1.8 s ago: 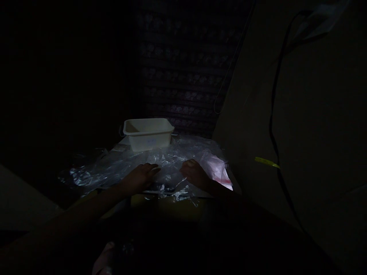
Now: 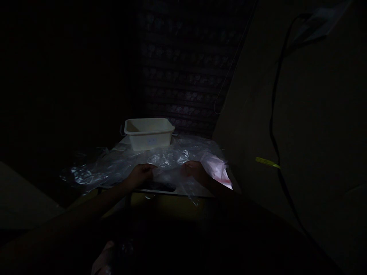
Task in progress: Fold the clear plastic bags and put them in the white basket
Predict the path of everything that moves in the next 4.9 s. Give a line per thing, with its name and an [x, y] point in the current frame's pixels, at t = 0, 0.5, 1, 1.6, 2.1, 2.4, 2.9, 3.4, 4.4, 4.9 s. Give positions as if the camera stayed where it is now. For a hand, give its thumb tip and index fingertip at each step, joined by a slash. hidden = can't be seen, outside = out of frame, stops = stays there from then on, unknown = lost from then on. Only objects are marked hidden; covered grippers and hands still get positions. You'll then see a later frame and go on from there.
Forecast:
left hand: [156, 171]/[157, 171] [159, 169]/[159, 173] [160, 163]/[161, 173] [161, 172]/[160, 174] [158, 178]/[157, 169] [159, 176]/[156, 170] [158, 175]/[154, 169] [158, 176]/[154, 169] [163, 190]/[167, 184] [168, 187]/[173, 184]
right hand: [184, 168]/[183, 169] [181, 171]/[181, 169] [183, 168]/[183, 174] [183, 169]/[185, 174] [185, 169]/[184, 169] [184, 178]/[185, 169] [185, 176]/[187, 168] [186, 178]/[185, 169] [186, 176]/[185, 174] [187, 174]/[186, 173]

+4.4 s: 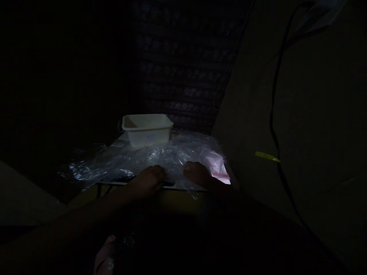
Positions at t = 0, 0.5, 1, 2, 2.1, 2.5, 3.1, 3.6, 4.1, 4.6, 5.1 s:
clear plastic bag: [170, 165] [171, 164] [174, 163] [165, 143] [164, 145] [164, 151] [163, 153] [164, 151] [164, 150] [164, 150] [164, 147]
left hand: [162, 185]/[167, 179] [167, 182]/[173, 179] [163, 176]/[172, 165] [157, 139]/[164, 137] [158, 142]/[165, 138] [158, 150]/[164, 148] [157, 149]/[162, 146] [156, 151]/[161, 146] [155, 150]/[159, 146] stops
right hand: [185, 171]/[184, 169] [187, 169]/[185, 168] [188, 167]/[186, 168] [184, 138]/[176, 144] [177, 143]/[173, 145] [177, 147]/[174, 149] [174, 149]/[172, 149] [176, 149]/[174, 147] [179, 142]/[174, 148] [176, 150]/[173, 148] [176, 149]/[174, 146]

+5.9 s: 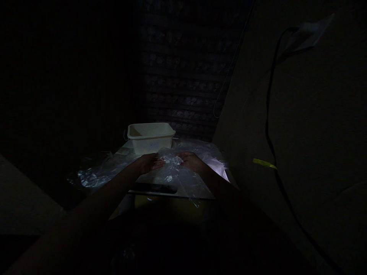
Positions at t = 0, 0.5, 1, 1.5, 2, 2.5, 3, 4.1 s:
clear plastic bag: [170, 161] [166, 157] [170, 158] [171, 157] [170, 156] [168, 163] [161, 164] [167, 154]
left hand: [158, 156]/[159, 156] [156, 154]/[155, 151] [170, 152]/[166, 147] [167, 149]/[166, 150] [167, 149]/[166, 150] [169, 154]/[168, 155] [159, 146]/[158, 148] [158, 147]/[156, 149]
right hand: [182, 161]/[179, 156] [184, 157]/[181, 153] [175, 151]/[174, 150] [178, 148]/[176, 148] [177, 149]/[178, 152] [170, 157]/[171, 159] [169, 163]/[171, 166] [182, 145]/[178, 148]

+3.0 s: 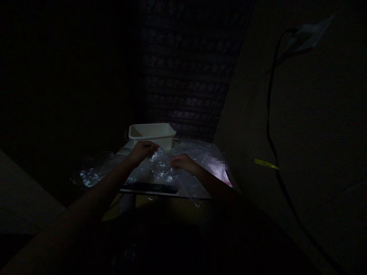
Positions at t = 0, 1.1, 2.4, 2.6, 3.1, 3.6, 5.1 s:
clear plastic bag: [162, 164] [168, 154] [169, 155] [170, 157] [172, 158] [171, 157] [166, 162]
left hand: [159, 146]/[159, 148] [159, 147]/[157, 149] [167, 157]/[167, 156] [166, 157]/[167, 156] [165, 154]/[167, 153] [164, 150]/[166, 149] [162, 153]/[161, 155]
right hand: [170, 164]/[171, 166] [183, 145]/[179, 149] [172, 158]/[174, 157] [174, 157]/[175, 157] [180, 155]/[176, 151] [177, 155]/[179, 155] [173, 162]/[173, 163]

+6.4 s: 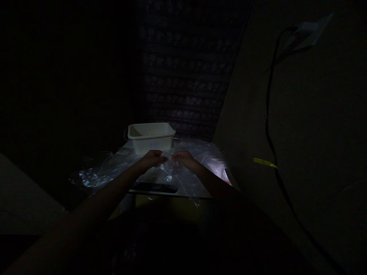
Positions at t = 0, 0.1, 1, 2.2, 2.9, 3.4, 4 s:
clear plastic bag: [170, 163] [170, 161] [170, 161] [168, 158] [167, 156] stops
left hand: [168, 159]/[166, 159] [168, 158]/[166, 159] [166, 154]/[164, 154] [167, 154]/[163, 157] [166, 152]/[163, 155] [168, 155]/[159, 158] [165, 153]/[163, 156]
right hand: [171, 159]/[172, 160] [173, 155]/[174, 157] [176, 151]/[176, 152] [174, 153]/[175, 156] [173, 156]/[175, 158] stops

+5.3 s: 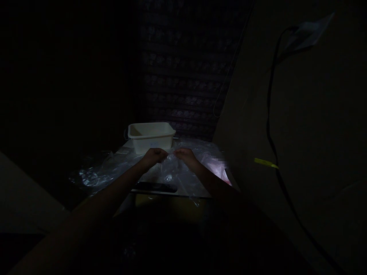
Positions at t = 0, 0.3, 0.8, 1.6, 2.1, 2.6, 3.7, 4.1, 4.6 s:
clear plastic bag: [170, 161] [170, 161] [169, 162] [169, 158] [169, 154] [165, 158] [168, 165] [168, 165] [143, 137]
left hand: [168, 155]/[168, 155] [166, 155]/[165, 155] [166, 155]/[165, 155] [167, 155]/[164, 158] [165, 152]/[161, 155] [164, 155]/[165, 153] [167, 163]/[166, 160] [166, 165]/[166, 162] [145, 139]/[144, 132]
right hand: [174, 153]/[174, 155] [174, 152]/[175, 154] [174, 153]/[174, 155] [174, 154]/[178, 157] [174, 155]/[178, 159] [174, 156]/[171, 148] [171, 165]/[170, 160] [171, 163]/[171, 165] [171, 156]/[172, 158]

